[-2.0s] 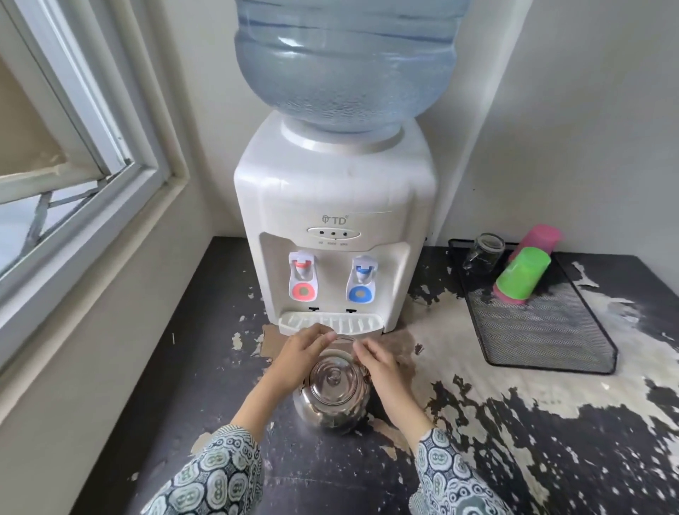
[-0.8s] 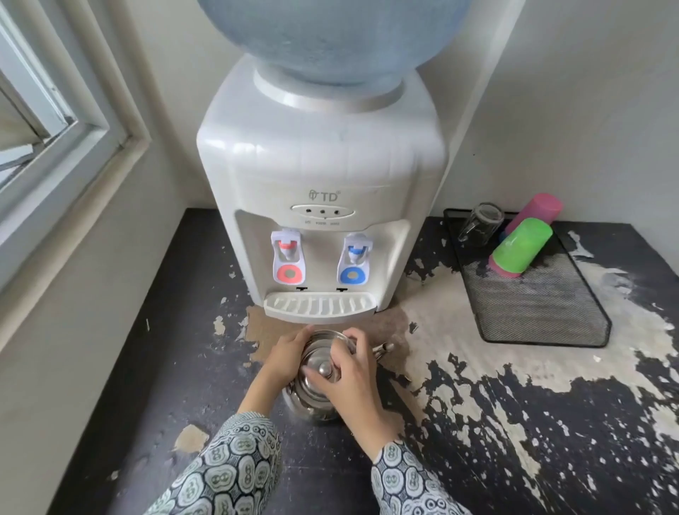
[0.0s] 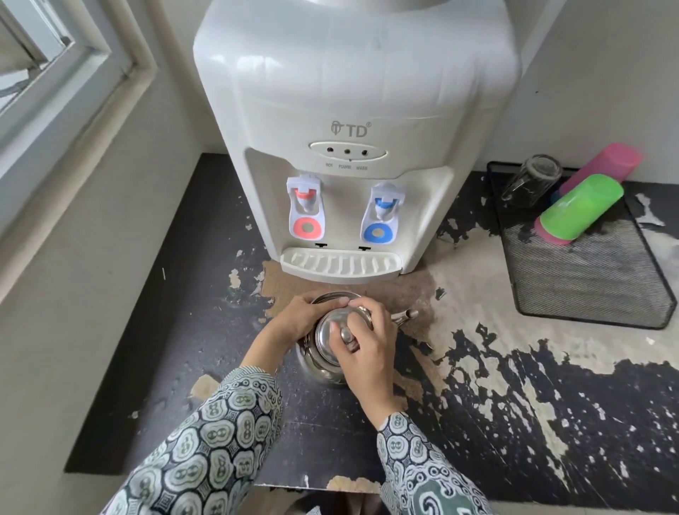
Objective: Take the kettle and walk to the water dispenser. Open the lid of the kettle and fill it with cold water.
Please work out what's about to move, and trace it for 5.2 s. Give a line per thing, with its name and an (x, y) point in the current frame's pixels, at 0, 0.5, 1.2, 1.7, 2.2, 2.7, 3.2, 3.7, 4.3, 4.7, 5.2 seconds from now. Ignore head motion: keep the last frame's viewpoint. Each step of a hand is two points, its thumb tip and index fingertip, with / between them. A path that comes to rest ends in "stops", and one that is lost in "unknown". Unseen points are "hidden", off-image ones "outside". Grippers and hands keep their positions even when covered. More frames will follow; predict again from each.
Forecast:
stainless steel kettle: (335, 343) (335, 342) (332, 357) (340, 375) (341, 369) (351, 342) (366, 279) (366, 262) stops
round steel kettle lid with knob: (342, 333) (350, 336) (397, 366) (400, 369) (402, 372) stops
left hand: (349, 302)/(349, 305) (350, 302)/(352, 301) (302, 320)/(304, 315) (303, 372)/(287, 360) (358, 398)/(311, 325) (382, 385)/(323, 318) (404, 310)/(340, 256) (395, 280)/(329, 240) (397, 279)/(335, 240) (394, 280)/(337, 240) (393, 279)/(324, 241)
right hand: (334, 320)/(344, 330) (354, 317)/(352, 332) (387, 356)/(409, 370) (376, 366)/(375, 363) (363, 335)/(358, 320) (383, 300)/(374, 319) (378, 263)/(384, 247) (380, 240)/(388, 249) (391, 262)/(382, 257) (384, 266)/(379, 249) (381, 265)/(374, 249)

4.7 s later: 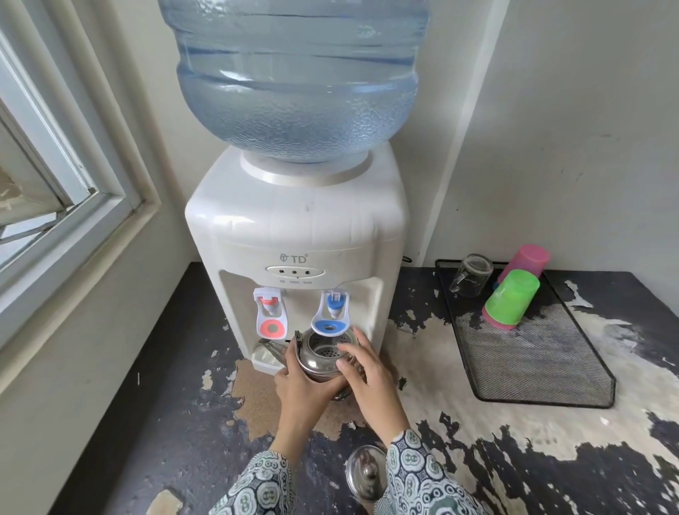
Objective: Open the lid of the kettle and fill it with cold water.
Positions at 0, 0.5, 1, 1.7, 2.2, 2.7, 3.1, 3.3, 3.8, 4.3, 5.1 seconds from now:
stainless steel kettle: (325, 357) (324, 356) (324, 356) (323, 356) (323, 355) (324, 355) (329, 359) (328, 359) (328, 359) (326, 358) (307, 413)
left hand: (350, 372)/(300, 337) (349, 371)/(290, 338) (349, 373)/(290, 338) (352, 378)/(300, 339) (351, 378)/(298, 337) (348, 381)/(298, 338) (356, 381)/(298, 339) (356, 380)/(298, 337) (356, 379)/(299, 337) (356, 383)/(298, 338) (340, 447)/(275, 385)
right hand: (338, 359)/(334, 344) (336, 359)/(331, 344) (336, 360)/(332, 344) (337, 362)/(332, 346) (334, 363)/(330, 345) (335, 363)/(331, 345) (359, 319)/(343, 333) (341, 307)/(351, 332) (339, 314)/(339, 332) (344, 331)/(345, 326) (327, 419)/(330, 393)

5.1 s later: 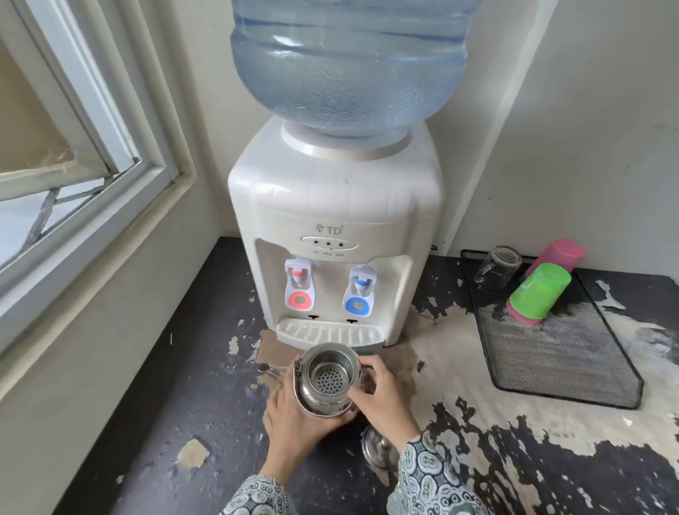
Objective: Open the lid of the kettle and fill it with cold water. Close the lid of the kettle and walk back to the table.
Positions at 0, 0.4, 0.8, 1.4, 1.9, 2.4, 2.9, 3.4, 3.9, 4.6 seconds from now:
stainless steel kettle: (329, 381) (326, 387) (326, 387) (318, 389) (317, 389) (318, 390) (319, 389) (323, 393) (323, 394) (400, 451)
round steel kettle lid with knob: (382, 446) (382, 446) (390, 424) (324, 377) (322, 376) (322, 376) (323, 376) (325, 378) (325, 380) (402, 431)
left hand: (359, 415)/(299, 354) (352, 420)/(291, 359) (351, 421)/(287, 359) (352, 419)/(288, 360) (349, 418)/(286, 362) (352, 419)/(290, 364) (344, 413)/(293, 365) (328, 361)/(307, 371) (325, 362)/(321, 366) (400, 375)/(403, 408)
right hand: (348, 389)/(352, 365) (351, 420)/(365, 387) (377, 421)/(385, 417) (321, 374)/(316, 370) (315, 377)/(316, 370) (317, 390)/(315, 372) (316, 378)/(320, 357) (338, 346)/(322, 360) (331, 360)/(326, 353) (428, 421)/(426, 440)

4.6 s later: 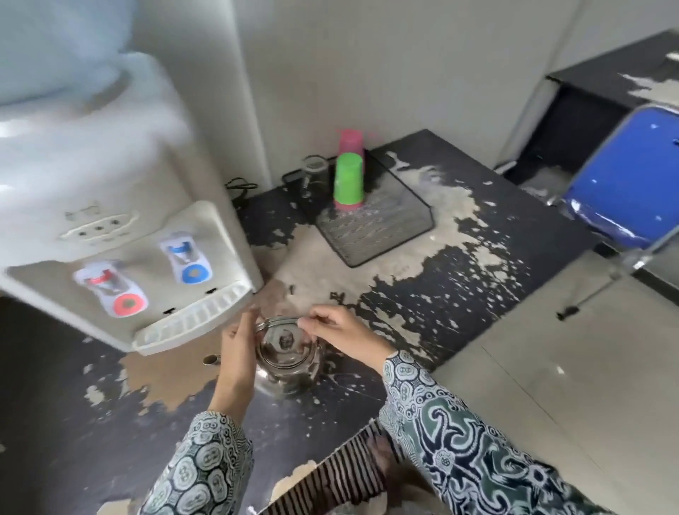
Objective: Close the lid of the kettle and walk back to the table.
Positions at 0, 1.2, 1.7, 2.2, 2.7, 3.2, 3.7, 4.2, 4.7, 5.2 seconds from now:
stainless steel kettle: (287, 358) outside outside outside outside outside outside outside outside outside
round steel kettle lid with knob: (285, 343) outside outside outside outside outside outside outside outside outside
left hand: (257, 303)/(273, 326) outside outside outside outside outside outside outside outside outside
right hand: (298, 322)/(304, 336) outside outside outside outside outside outside outside outside outside

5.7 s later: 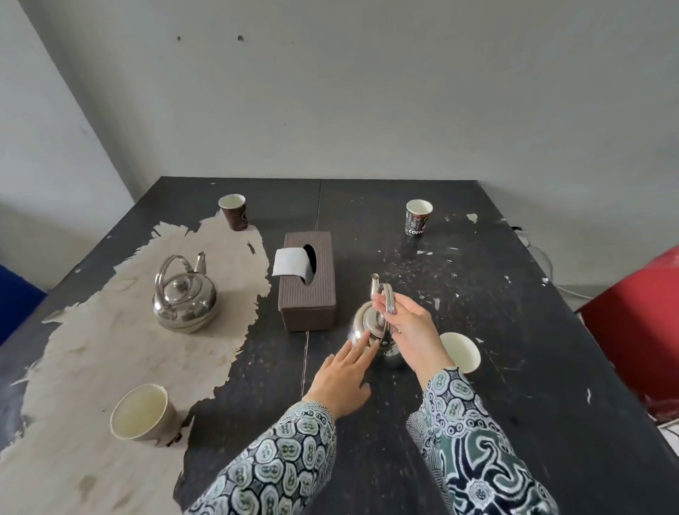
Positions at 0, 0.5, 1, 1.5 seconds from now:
stainless steel kettle: (380, 329) (416, 290) (423, 279) (425, 278)
round steel kettle lid with knob: (379, 320) (416, 281) (423, 270) (425, 269)
left hand: (367, 382)/(378, 337) (398, 328)/(411, 295) (399, 315)/(418, 285) (394, 311)/(402, 293)
right hand: (382, 312)/(378, 290) (421, 270)/(417, 260) (420, 284)/(431, 263) (418, 293)/(429, 278)

